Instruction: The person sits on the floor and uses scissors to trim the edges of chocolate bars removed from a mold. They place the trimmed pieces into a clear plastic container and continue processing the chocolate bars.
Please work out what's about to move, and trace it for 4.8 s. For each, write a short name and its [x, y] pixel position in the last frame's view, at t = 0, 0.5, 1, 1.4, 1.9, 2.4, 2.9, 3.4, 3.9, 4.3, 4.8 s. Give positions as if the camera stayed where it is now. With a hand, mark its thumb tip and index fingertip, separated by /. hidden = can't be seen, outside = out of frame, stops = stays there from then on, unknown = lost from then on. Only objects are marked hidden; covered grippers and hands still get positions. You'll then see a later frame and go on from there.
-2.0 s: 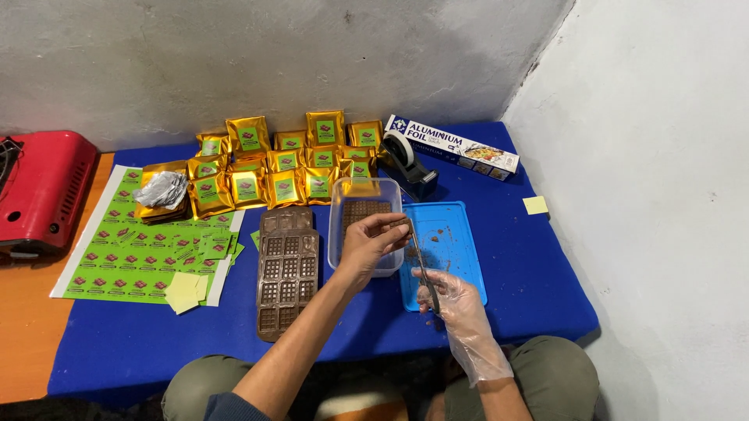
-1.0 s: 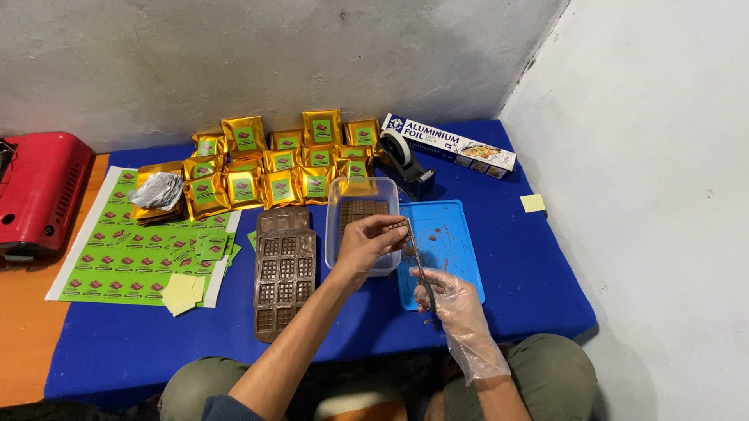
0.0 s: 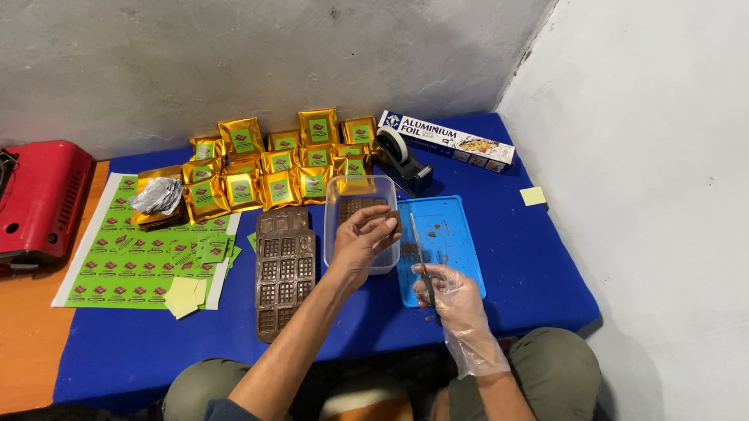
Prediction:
left hand: [395, 220]/[390, 209] [393, 223]/[387, 213] [394, 225]/[387, 215] [398, 228]/[392, 219] [409, 235]/[402, 225] [399, 225]/[397, 215] [394, 222]/[389, 215] [394, 225]/[392, 214] [395, 226]/[394, 217] [394, 224]/[393, 215] [400, 229]/[399, 220]

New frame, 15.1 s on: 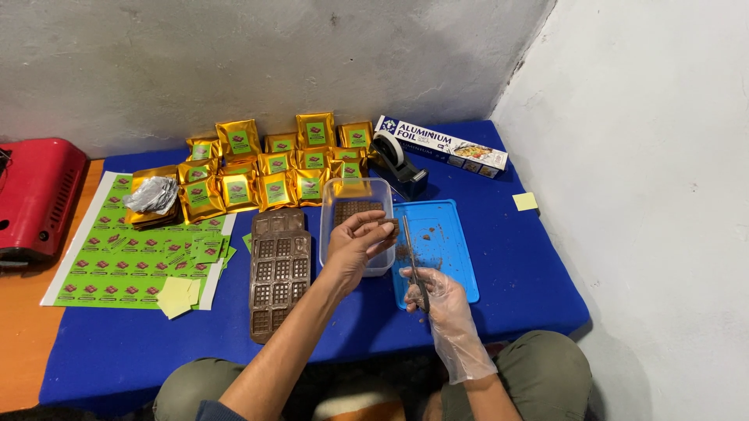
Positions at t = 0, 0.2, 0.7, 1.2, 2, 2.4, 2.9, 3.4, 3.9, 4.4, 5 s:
black-handled scissors: [415, 270] [419, 266] [429, 256] [425, 263] [418, 278] stops
small chocolate bar: [390, 226] [390, 224] [348, 216] [327, 223] [343, 230] [350, 224] hidden hidden hidden hidden hidden
left hand: [389, 229]/[384, 217] [394, 230]/[386, 215] [354, 214]/[348, 204] [333, 221]/[330, 209] [349, 238]/[342, 228] [334, 231]/[322, 215] [319, 227]/[313, 215] [310, 228]/[306, 216] [308, 225]/[305, 215] [300, 223]/[296, 213] [280, 251]/[259, 233]
right hand: [406, 287]/[403, 272] [405, 281]/[410, 266] [434, 281]/[440, 258] [447, 290]/[439, 275] [341, 226]/[338, 207] [351, 227]/[347, 216] [362, 236]/[357, 225] [367, 231]/[358, 224] [370, 236]/[358, 230] [366, 231]/[357, 226] [348, 229]/[345, 217]

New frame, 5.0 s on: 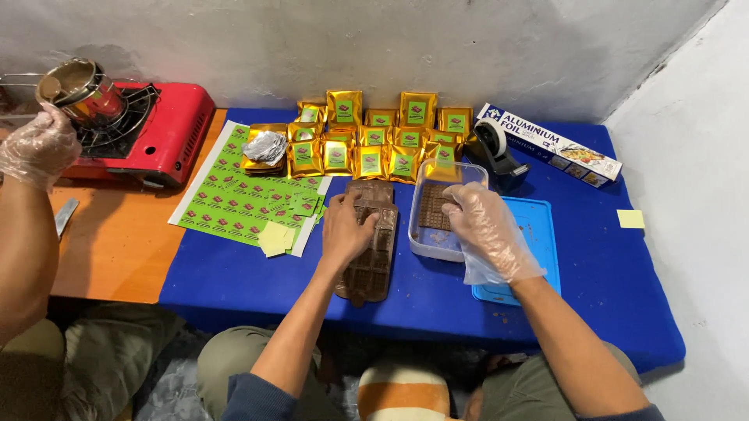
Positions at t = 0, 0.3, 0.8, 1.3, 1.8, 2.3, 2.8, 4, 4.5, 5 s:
brown silicone chocolate mold: [366, 251] [366, 251] [368, 252] [367, 256] [373, 255] [386, 254] [387, 256] [386, 253] stops
left hand: [376, 217]/[359, 197] [391, 232]/[362, 198] [394, 228]/[363, 193] [386, 217]/[375, 210] [389, 211]/[382, 211] [402, 217]/[398, 216] [405, 218]/[400, 218] [402, 211]/[397, 210] [403, 212]/[399, 210] [407, 223]/[398, 209]
right hand: [447, 208]/[445, 197] [419, 239]/[412, 240] [393, 274]/[396, 257] [391, 262]/[399, 233] [413, 224]/[417, 209] [418, 206]/[411, 207] [413, 208]/[411, 213] [413, 219]/[410, 218] [412, 220]/[411, 219] [416, 214]/[415, 211]

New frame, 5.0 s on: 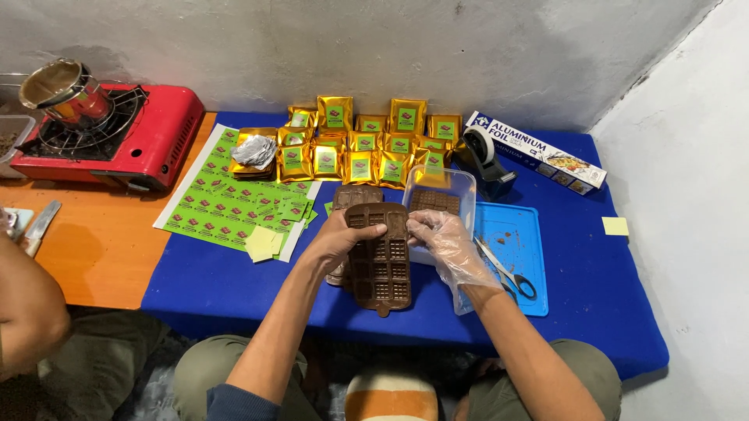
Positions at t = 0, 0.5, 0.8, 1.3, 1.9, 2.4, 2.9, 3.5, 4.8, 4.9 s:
right hand: [404, 220]/[404, 216] [394, 228]/[399, 210] [394, 229]/[400, 209] [392, 230]/[396, 209] [391, 231]/[397, 210] [392, 229]/[394, 207] [393, 230]/[394, 207] [394, 225]/[396, 206] [384, 240]/[386, 208] [379, 239]/[388, 210]

